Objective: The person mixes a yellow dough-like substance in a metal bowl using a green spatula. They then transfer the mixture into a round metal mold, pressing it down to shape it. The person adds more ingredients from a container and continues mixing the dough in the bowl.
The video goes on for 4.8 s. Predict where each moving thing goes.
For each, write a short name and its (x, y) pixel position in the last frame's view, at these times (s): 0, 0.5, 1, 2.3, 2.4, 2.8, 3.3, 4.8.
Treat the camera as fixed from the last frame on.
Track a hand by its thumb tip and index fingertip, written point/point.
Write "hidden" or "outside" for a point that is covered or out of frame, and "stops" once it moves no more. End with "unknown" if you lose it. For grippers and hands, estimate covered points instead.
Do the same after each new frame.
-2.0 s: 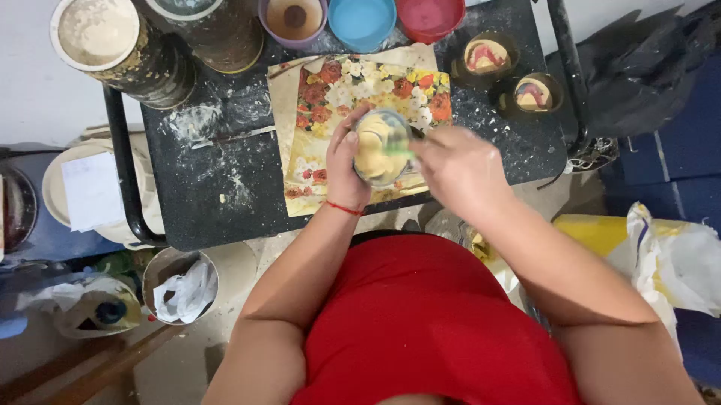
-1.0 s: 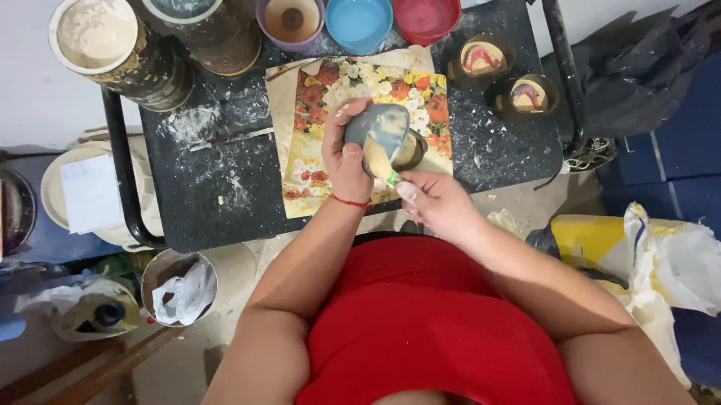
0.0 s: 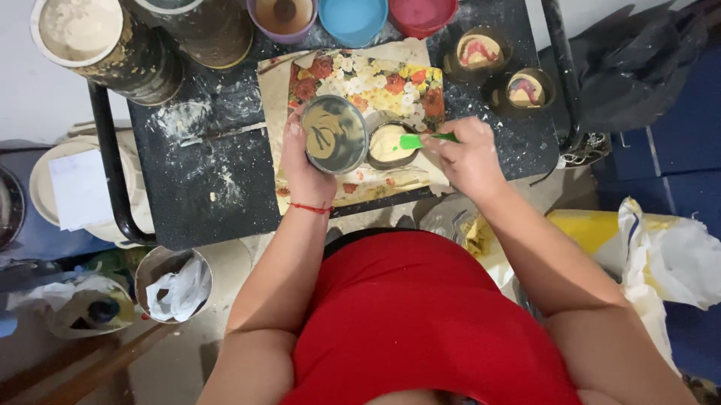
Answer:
small grey mixing bowl: (335, 135) (346, 136) (365, 142) (398, 133) (386, 135) (385, 130) (380, 124) (369, 113)
green spatula: (415, 141) (435, 128) (427, 146) (422, 102) (406, 135) (387, 158) (375, 157) (382, 134)
left hand: (294, 125)/(303, 108) (315, 119)/(328, 104) (339, 116)/(355, 107) (395, 125)/(394, 94) (361, 121)/(373, 93) (343, 106)/(377, 80) (348, 105)/(363, 77) (346, 102)/(351, 76)
right hand: (432, 143)/(421, 144) (459, 140)/(451, 130) (446, 154)/(440, 142) (435, 118)/(448, 113) (436, 146)/(443, 144) (419, 184)/(415, 171) (411, 181)/(395, 162) (412, 152)/(403, 146)

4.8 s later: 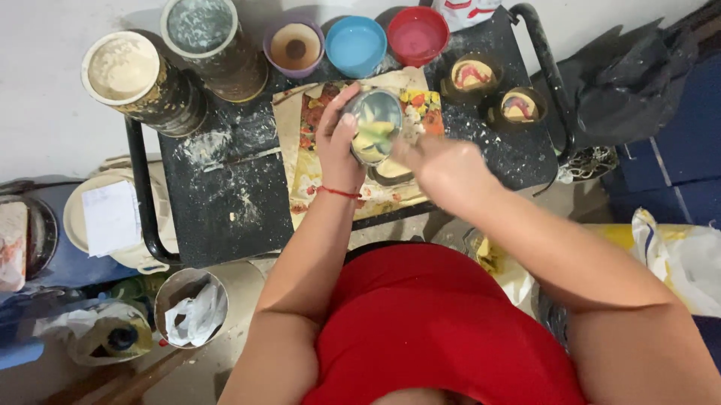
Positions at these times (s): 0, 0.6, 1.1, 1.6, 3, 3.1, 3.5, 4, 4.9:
small grey mixing bowl: (373, 126) (369, 132) (335, 124) (349, 137) (332, 152) (339, 158) (259, 185) (245, 172) (252, 169)
green spatula: (384, 142) (392, 132) (403, 139) (404, 141) (411, 155) (378, 156) (328, 172) (240, 169) (249, 172)
left hand: (352, 117)/(355, 94) (357, 126)/(361, 100) (290, 121)/(316, 97) (314, 124)/(327, 113) (300, 143)/(309, 134) (308, 145)/(324, 133) (229, 186)/(241, 169) (244, 195)/(241, 185) (377, 173)/(370, 172)
right hand: (412, 157)/(404, 152) (408, 170)/(408, 159) (427, 162)/(405, 155) (431, 152)/(422, 136) (428, 167)/(423, 150) (403, 168)/(391, 151) (348, 190)/(337, 176) (253, 175)/(243, 157) (422, 161)/(423, 155)

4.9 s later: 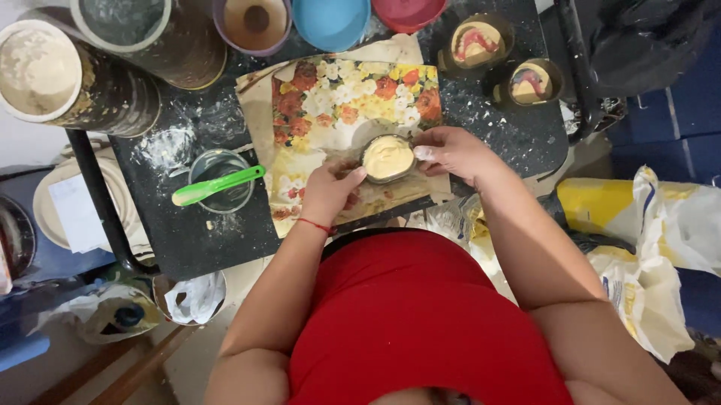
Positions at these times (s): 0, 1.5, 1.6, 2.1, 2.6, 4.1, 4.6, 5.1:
left hand: (365, 172)/(357, 166) (370, 167)/(364, 165) (368, 164)/(361, 161) (367, 166)/(363, 161) (367, 162)/(366, 158) (369, 159)/(367, 154) (367, 157)/(364, 150) (373, 160)/(367, 154)
right hand: (415, 152)/(416, 140) (426, 151)/(416, 161) (423, 156)/(418, 162) (425, 157)/(423, 153) (429, 152)/(427, 148) stops

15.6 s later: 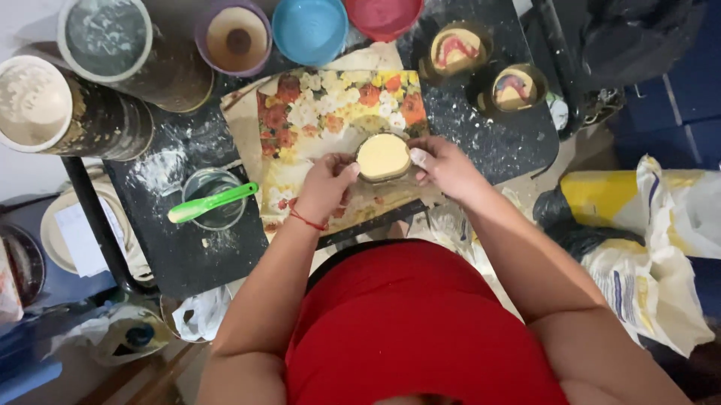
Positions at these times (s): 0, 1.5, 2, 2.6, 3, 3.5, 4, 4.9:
round metal mold with yellow mixture: (383, 158) (364, 169) (364, 169) (364, 169) (364, 169) (369, 169) (434, 215) outside
left hand: (355, 168)/(351, 163) (252, 210)/(194, 162) (254, 209)/(195, 160) (248, 204)/(183, 164) (253, 218)/(189, 163) (326, 272)/(269, 231) (352, 294)/(332, 239) (613, 378)/(642, 340)
right hand: (416, 154)/(409, 147) (273, 213)/(240, 210) (370, 193)/(355, 197) (261, 225)/(232, 203) (311, 193)/(288, 174) (390, 193)/(348, 138) (433, 241)/(418, 177) outside

